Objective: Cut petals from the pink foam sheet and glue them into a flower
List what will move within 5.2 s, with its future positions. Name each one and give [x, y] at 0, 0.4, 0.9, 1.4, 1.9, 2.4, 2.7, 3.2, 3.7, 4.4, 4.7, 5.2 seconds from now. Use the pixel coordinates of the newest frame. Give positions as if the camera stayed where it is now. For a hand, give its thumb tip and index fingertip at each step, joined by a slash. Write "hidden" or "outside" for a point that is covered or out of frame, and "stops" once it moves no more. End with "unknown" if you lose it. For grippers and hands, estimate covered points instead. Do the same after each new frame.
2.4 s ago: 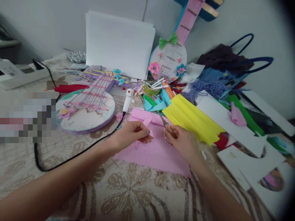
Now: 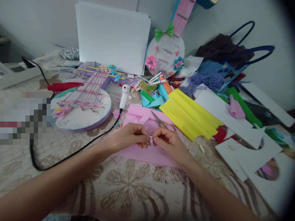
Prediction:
gold-handled scissors: [163, 123] [163, 123] [163, 123] [163, 123] [163, 123] [163, 123] [163, 123] [162, 124] [163, 131] [155, 140] stops
small pink foam piece: [151, 140] [151, 138] [151, 139] [150, 138] [151, 136] [150, 137] [150, 138] [147, 135] [144, 127] [142, 120] stops
left hand: [152, 141]/[150, 142] [153, 140]/[150, 142] [153, 138]/[150, 142] [153, 143]/[150, 144] [152, 143]/[150, 143] [151, 137]/[149, 139] [151, 137]/[149, 139] [152, 135]/[147, 138] [148, 129]/[145, 131] [145, 122]/[141, 125] stops
right hand: [154, 138]/[154, 142] [155, 138]/[155, 141] [154, 138]/[155, 141] [153, 138]/[155, 142] [154, 137]/[155, 141] [153, 140]/[153, 142] [152, 140]/[153, 143] [163, 130]/[168, 131] [158, 136]/[160, 133] [153, 143]/[158, 152] stops

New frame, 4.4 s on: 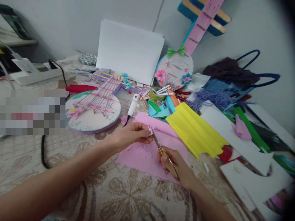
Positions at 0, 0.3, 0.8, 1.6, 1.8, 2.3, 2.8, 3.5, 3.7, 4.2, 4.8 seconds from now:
gold-handled scissors: [163, 152] [163, 153] [162, 152] [162, 152] [163, 151] [168, 143] [167, 144] [168, 143] [169, 143] [171, 143] [171, 142]
small pink foam piece: [150, 131] [150, 130] [150, 131] [150, 131] [150, 131] [157, 144] [157, 146] [159, 147] [158, 146] [158, 146] [159, 150]
left hand: [154, 133]/[149, 135] [154, 133]/[150, 135] [153, 133]/[149, 135] [153, 132]/[149, 134] [153, 132]/[149, 134] [158, 147]/[155, 147] [160, 148]/[156, 149] [160, 149]/[158, 147] [159, 148]/[157, 145] [154, 149]/[158, 146] [157, 152]/[159, 151]
right hand: [160, 155]/[163, 165] [160, 155]/[163, 165] [159, 154]/[163, 164] [157, 155]/[163, 163] [157, 154]/[163, 161] [159, 150]/[160, 150] [160, 151]/[160, 152] [160, 151]/[160, 151] [161, 151]/[161, 151] [163, 149]/[163, 152] [162, 150]/[164, 153]

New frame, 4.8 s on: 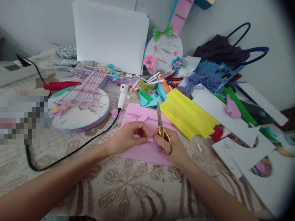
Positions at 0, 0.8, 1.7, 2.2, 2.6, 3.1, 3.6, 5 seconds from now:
gold-handled scissors: [161, 128] [163, 122] [161, 123] stops
left hand: [148, 140]/[150, 138] [150, 135]/[147, 135] [150, 135]/[148, 135] [149, 135]/[148, 134] [150, 135]/[148, 129] [150, 138]/[149, 127] [150, 138]/[149, 128] [150, 136]/[149, 138]
right hand: [154, 137]/[156, 140] [162, 128]/[165, 133] [152, 136]/[153, 140] [153, 139]/[152, 140] [152, 139]/[152, 141] [153, 137]/[152, 136] stops

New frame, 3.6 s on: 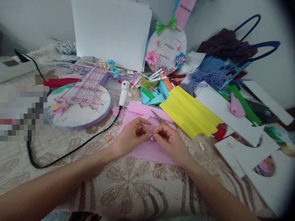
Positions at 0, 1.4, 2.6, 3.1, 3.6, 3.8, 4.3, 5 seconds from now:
left hand: [152, 136]/[151, 126] [153, 134]/[151, 137] [154, 139]/[151, 139] [153, 132]/[150, 136] [151, 129]/[148, 133] [153, 133]/[151, 133] [152, 131]/[148, 133] [151, 130]/[148, 133]
right hand: [156, 135]/[155, 136] [155, 133]/[156, 135] [155, 132]/[156, 135] [155, 132]/[156, 136] [154, 136]/[154, 137] [154, 137]/[153, 137] [166, 128]/[168, 128] [156, 134]/[158, 130]

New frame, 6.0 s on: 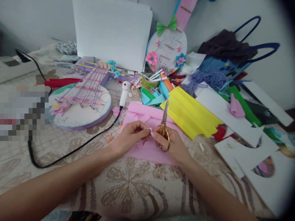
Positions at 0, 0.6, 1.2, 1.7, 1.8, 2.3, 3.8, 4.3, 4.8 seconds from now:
left hand: [151, 130]/[149, 134] [152, 131]/[151, 137] [154, 136]/[151, 139] [155, 138]/[152, 143] [155, 138]/[152, 144] [154, 137]/[151, 139] [152, 130]/[149, 135] [152, 131]/[149, 136] [150, 128]/[148, 133]

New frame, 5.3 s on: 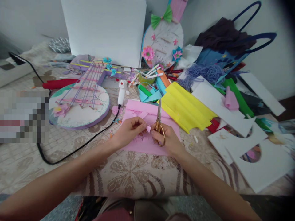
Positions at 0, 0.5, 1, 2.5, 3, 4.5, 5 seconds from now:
gold-handled scissors: [159, 123] [156, 127] [160, 122] [161, 130] [153, 135] stops
small pink foam piece: [148, 129] [148, 129] [148, 129] [145, 121] [140, 117] stops
left hand: [148, 126]/[146, 130] [150, 128]/[148, 130] [148, 129]/[147, 130] [146, 122]/[143, 126] [142, 117]/[139, 121] stops
right hand: [151, 132]/[152, 134] [152, 134]/[152, 134] [153, 130]/[154, 132] [158, 128]/[155, 136] [146, 137]/[152, 145] stops

